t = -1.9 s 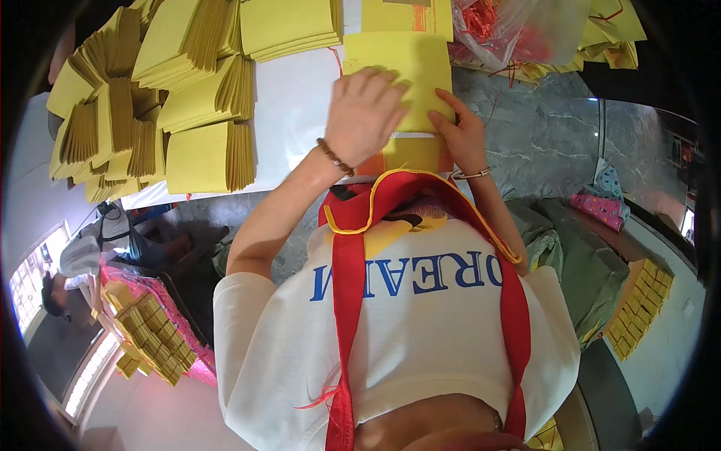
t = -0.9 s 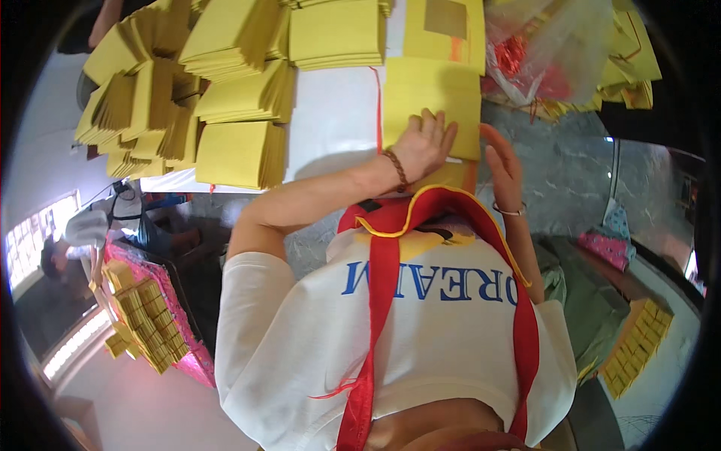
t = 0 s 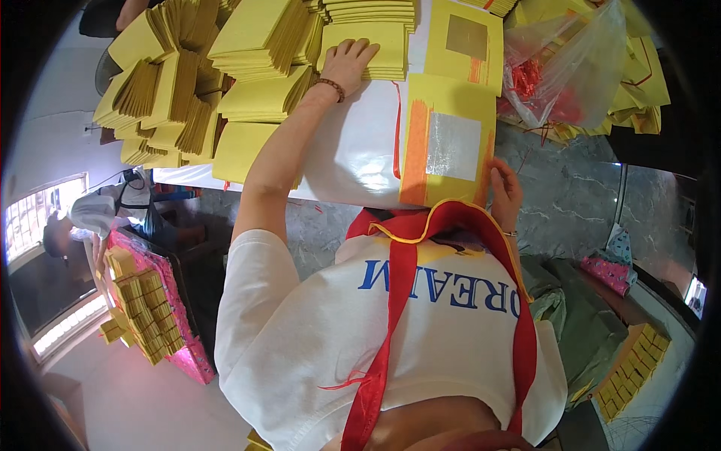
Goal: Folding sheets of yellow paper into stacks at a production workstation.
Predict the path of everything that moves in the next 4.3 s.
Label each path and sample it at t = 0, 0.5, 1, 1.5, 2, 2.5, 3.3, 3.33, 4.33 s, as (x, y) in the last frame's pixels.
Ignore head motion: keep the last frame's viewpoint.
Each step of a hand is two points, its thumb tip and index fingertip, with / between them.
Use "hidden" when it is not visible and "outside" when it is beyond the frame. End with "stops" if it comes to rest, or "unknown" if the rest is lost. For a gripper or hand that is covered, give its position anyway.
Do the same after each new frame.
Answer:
left hand: (358, 65)/(375, 46) (358, 72)/(376, 40) (394, 124)/(387, 103) (422, 180)/(424, 151) (430, 201)/(435, 191) (428, 188)/(427, 184) (424, 179)/(423, 178) (424, 179)/(422, 177) (390, 176)/(428, 146)
right hand: (494, 172)/(493, 161) (494, 172)/(495, 158) (498, 166)/(502, 148) (496, 173)/(497, 156) (483, 179)/(477, 171) (489, 175)/(475, 171) (475, 187)/(476, 170) stops

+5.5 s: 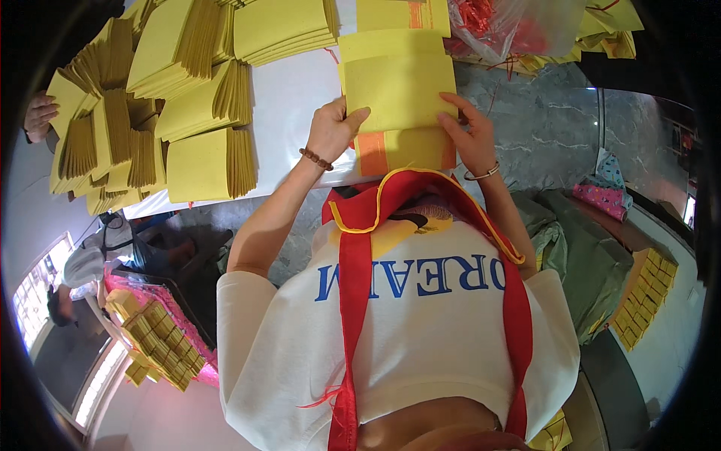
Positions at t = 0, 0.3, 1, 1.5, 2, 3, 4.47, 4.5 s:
yellow paper sheets with silver foil square: (400, 92) (399, 89) (405, 91) (404, 87) (393, 99) (278, 17) (230, 37) (230, 37)
left hand: (364, 111)/(364, 113) (366, 107)/(361, 95) (389, 96)/(380, 64) (416, 120)/(411, 88) (398, 112)/(416, 83) (279, 44)/(301, 13) (380, 112)/(355, 86) (382, 113)/(356, 86)
right hand: (440, 117)/(444, 94) (437, 111)/(438, 93) (437, 108)/(439, 91) (427, 147)/(430, 115) (460, 124)/(460, 98) (459, 125)/(456, 110) (442, 113)/(447, 87) (441, 114)/(446, 87)

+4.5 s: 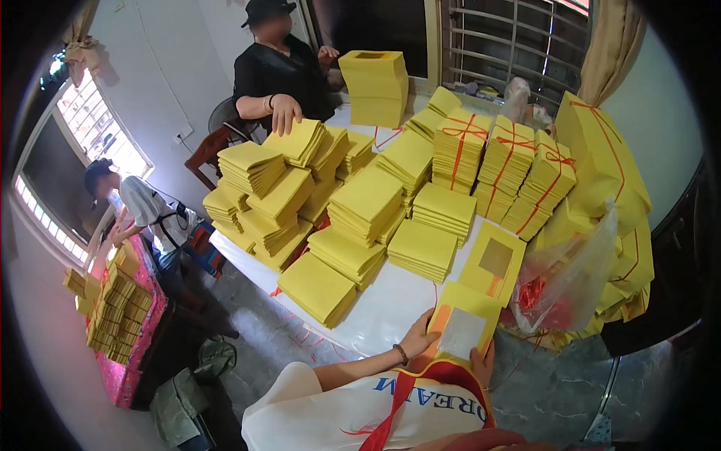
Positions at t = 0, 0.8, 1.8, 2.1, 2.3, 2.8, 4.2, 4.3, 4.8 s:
left hand: (439, 333)/(433, 308) (428, 343)/(427, 319) (468, 385)/(500, 354) (476, 419)/(505, 402) (471, 421)/(495, 401) (417, 408)/(388, 412) (429, 356)/(439, 337) (431, 358)/(443, 340) (369, 379)/(409, 360)
right hand: (474, 350)/(486, 334) (480, 348)/(493, 335) (555, 390)/(586, 423) (591, 410)/(608, 434) (566, 390)/(597, 410) (543, 384)/(574, 421) (474, 350)/(493, 335) (474, 350)/(495, 334) (495, 443)/(482, 409)

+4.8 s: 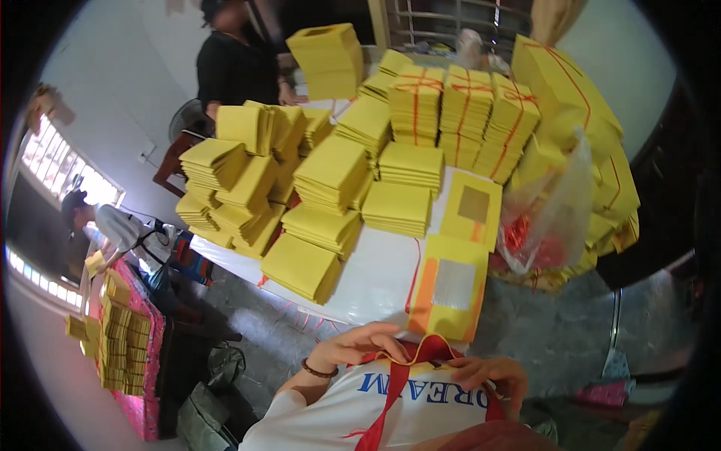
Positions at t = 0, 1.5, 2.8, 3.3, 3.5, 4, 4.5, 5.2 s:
left hand: (365, 349)/(403, 322) (419, 284)/(432, 275) (405, 293)/(399, 281) (419, 293)/(417, 275) (415, 293)/(413, 274) (432, 327)/(444, 312) (436, 314)/(436, 311) (432, 308)/(431, 310)
right hand: (511, 393)/(489, 359) (467, 296)/(465, 259) (486, 285)/(486, 276) (479, 292)/(479, 282) (485, 293)/(489, 282) (478, 300)/(470, 299) (483, 298)/(470, 302) (483, 298)/(471, 298)

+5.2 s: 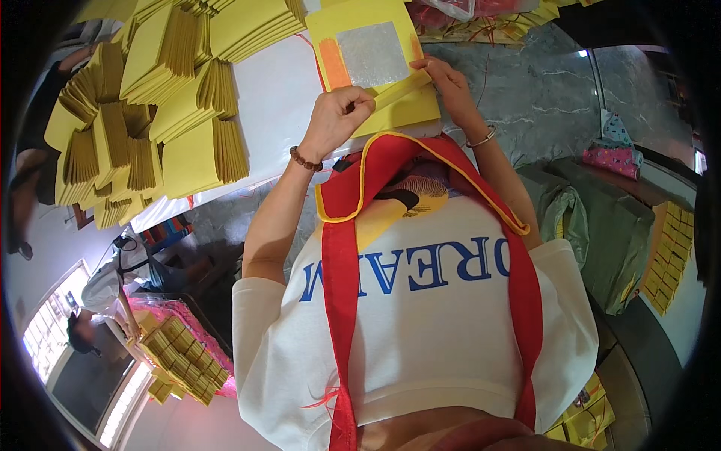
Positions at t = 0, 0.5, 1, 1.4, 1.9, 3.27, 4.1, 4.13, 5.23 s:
yellow paper sheets with silver foil square: (370, 56) (368, 56) (366, 55) (371, 55) (370, 76) (368, 68) (360, 48) (359, 48) outside
left hand: (367, 104)/(369, 107) (370, 105)/(368, 108) (368, 97)/(369, 101) (340, 103)/(355, 79) (343, 121)/(349, 105) (404, 96)/(392, 56) (351, 85)/(347, 48) (347, 83)/(342, 47) (256, 32)/(259, 0)
right hand: (431, 65)/(416, 72) (432, 64)/(416, 72) (424, 78)/(417, 75) (423, 86)/(418, 74) (424, 115)/(415, 99) (407, 72)/(408, 58) (372, 97)/(365, 63) (372, 96)/(365, 63) (455, 49)/(458, 35)

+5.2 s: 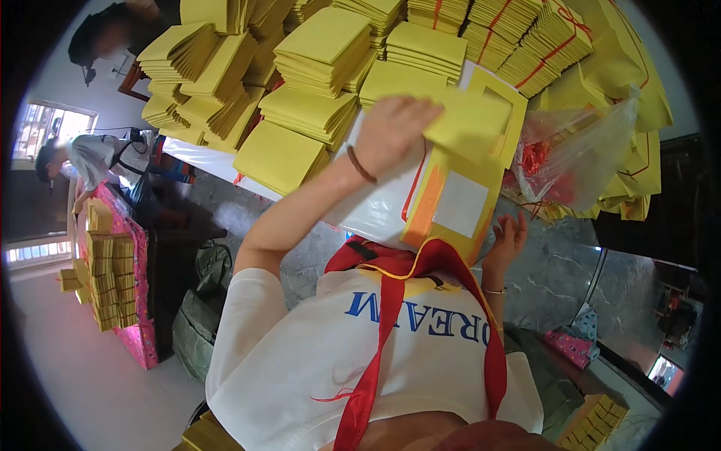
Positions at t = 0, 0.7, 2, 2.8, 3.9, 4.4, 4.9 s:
yellow paper sheets with silver foil square: (465, 122) (405, 92) (400, 98) stops
yellow paper sheets with silver foil square: (455, 203) (455, 203) (455, 202) (457, 205) (458, 204) (458, 217) (457, 207)
left hand: (416, 125)/(441, 109) (391, 108)/(404, 89) (417, 204)/(419, 179) (434, 232)/(433, 228) (434, 236)/(435, 221) (401, 212)/(432, 212) (422, 202)/(417, 201)
right hand: (510, 222)/(519, 212) (495, 227)/(500, 217) (484, 220)/(487, 209) (490, 223)/(479, 216) (468, 236)/(473, 224) (470, 240)/(477, 227) (477, 228)/(484, 216)

